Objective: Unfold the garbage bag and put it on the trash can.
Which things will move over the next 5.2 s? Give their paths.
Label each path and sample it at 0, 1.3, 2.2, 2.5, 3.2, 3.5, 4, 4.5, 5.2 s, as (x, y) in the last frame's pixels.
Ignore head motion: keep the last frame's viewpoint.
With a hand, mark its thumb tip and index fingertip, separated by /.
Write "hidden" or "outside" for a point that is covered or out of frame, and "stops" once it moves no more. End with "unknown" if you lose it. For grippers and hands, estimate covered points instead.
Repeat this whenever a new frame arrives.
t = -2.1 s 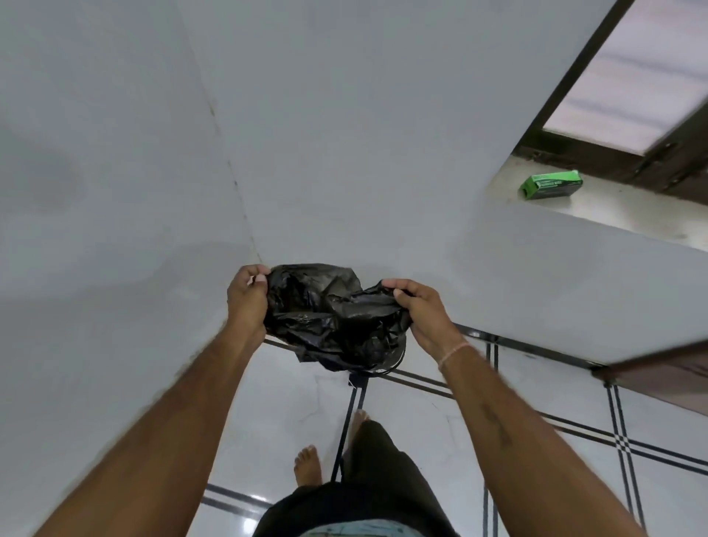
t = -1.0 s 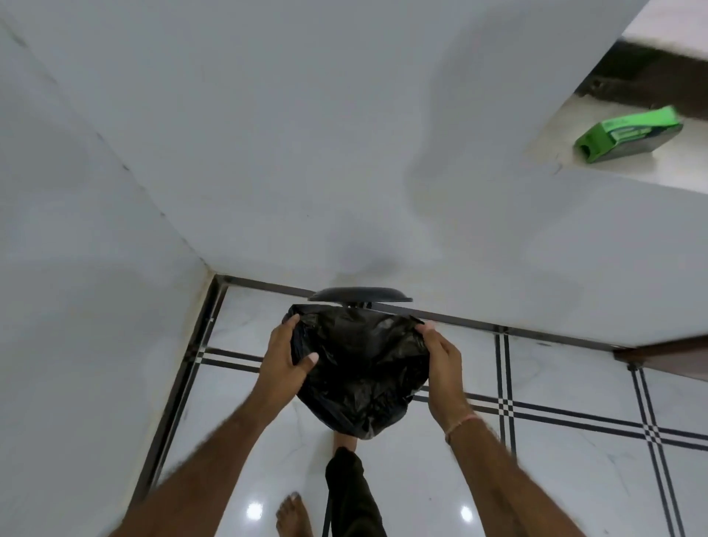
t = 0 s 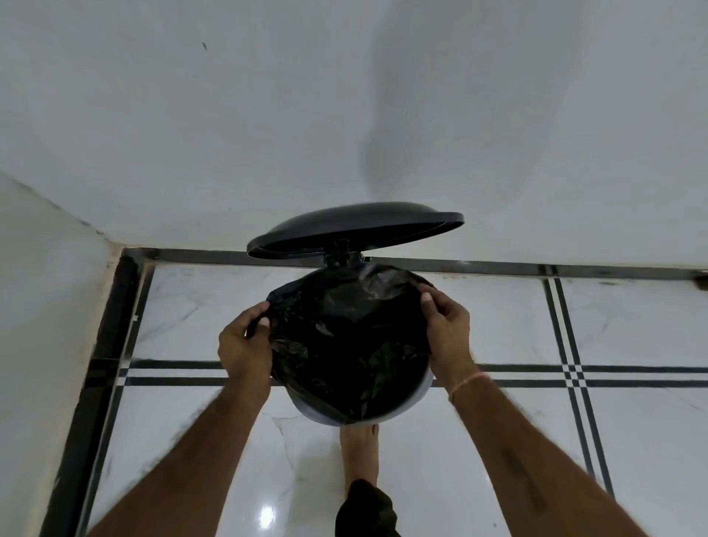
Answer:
left hand: (263, 323)/(268, 305) (284, 394)/(285, 394) (282, 377)/(287, 376) (279, 355)/(281, 363) (278, 364)/(280, 369) (281, 374)/(277, 369) (272, 355)/(285, 358) (274, 355)/(288, 375) (276, 354)/(287, 370)
right hand: (423, 297)/(414, 288) (441, 362)/(443, 377) (449, 351)/(428, 358) (433, 355)/(437, 357) (434, 347)/(433, 349) (431, 332)/(425, 344) (429, 332)/(419, 343) (307, 352)/(310, 335) (321, 367)/(318, 362)

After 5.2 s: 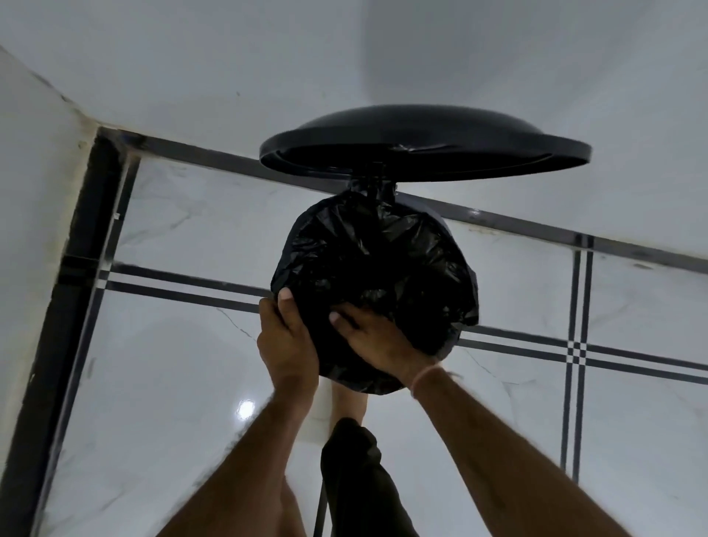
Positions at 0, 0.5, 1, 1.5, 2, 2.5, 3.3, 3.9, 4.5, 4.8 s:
left hand: (280, 292)/(290, 311) (280, 293)/(289, 309) (295, 223)/(296, 233) (306, 205)/(302, 222) (284, 262)/(296, 261) (281, 264)/(303, 269) (282, 302)/(282, 299) (283, 327)/(301, 326) (308, 350)/(308, 341) (280, 318)/(301, 320)
right hand: (330, 313)/(325, 305) (335, 278)/(334, 253) (414, 243)/(432, 211) (444, 209)/(431, 228) (467, 266)/(452, 278) (471, 269)/(455, 278) (463, 310)/(445, 309) (452, 316)/(444, 319) (450, 341)/(451, 340) (476, 330)/(463, 335)

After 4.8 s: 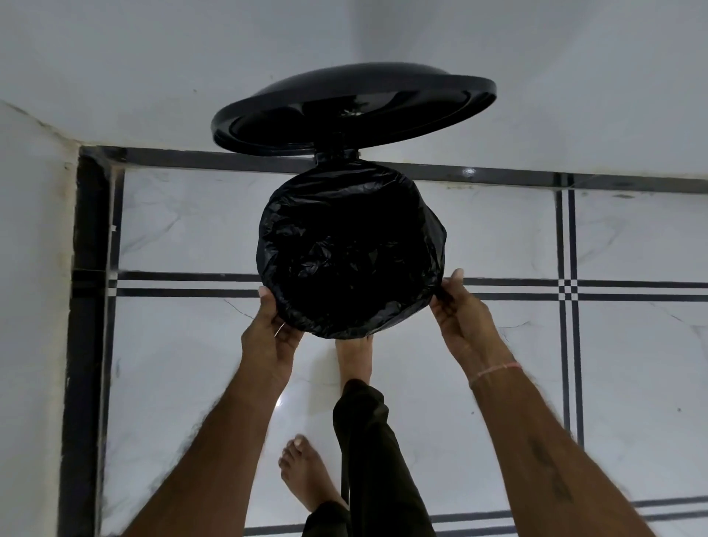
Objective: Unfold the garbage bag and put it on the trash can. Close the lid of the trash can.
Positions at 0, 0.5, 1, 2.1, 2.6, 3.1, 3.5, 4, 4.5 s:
left hand: (268, 289)/(289, 289) (278, 284)/(282, 280) (271, 270)/(279, 268) (275, 273)/(282, 273) (267, 236)/(270, 236) (265, 192)/(271, 207) (300, 164)/(301, 181) (279, 166)/(282, 179) (229, 83)/(246, 124)
right hand: (450, 274)/(438, 280) (430, 276)/(426, 262) (431, 258)/(427, 257) (437, 239)/(413, 257) (434, 240)/(429, 253) (418, 194)/(412, 212) (390, 164)/(388, 182) (401, 158)/(398, 168) (470, 44)/(443, 78)

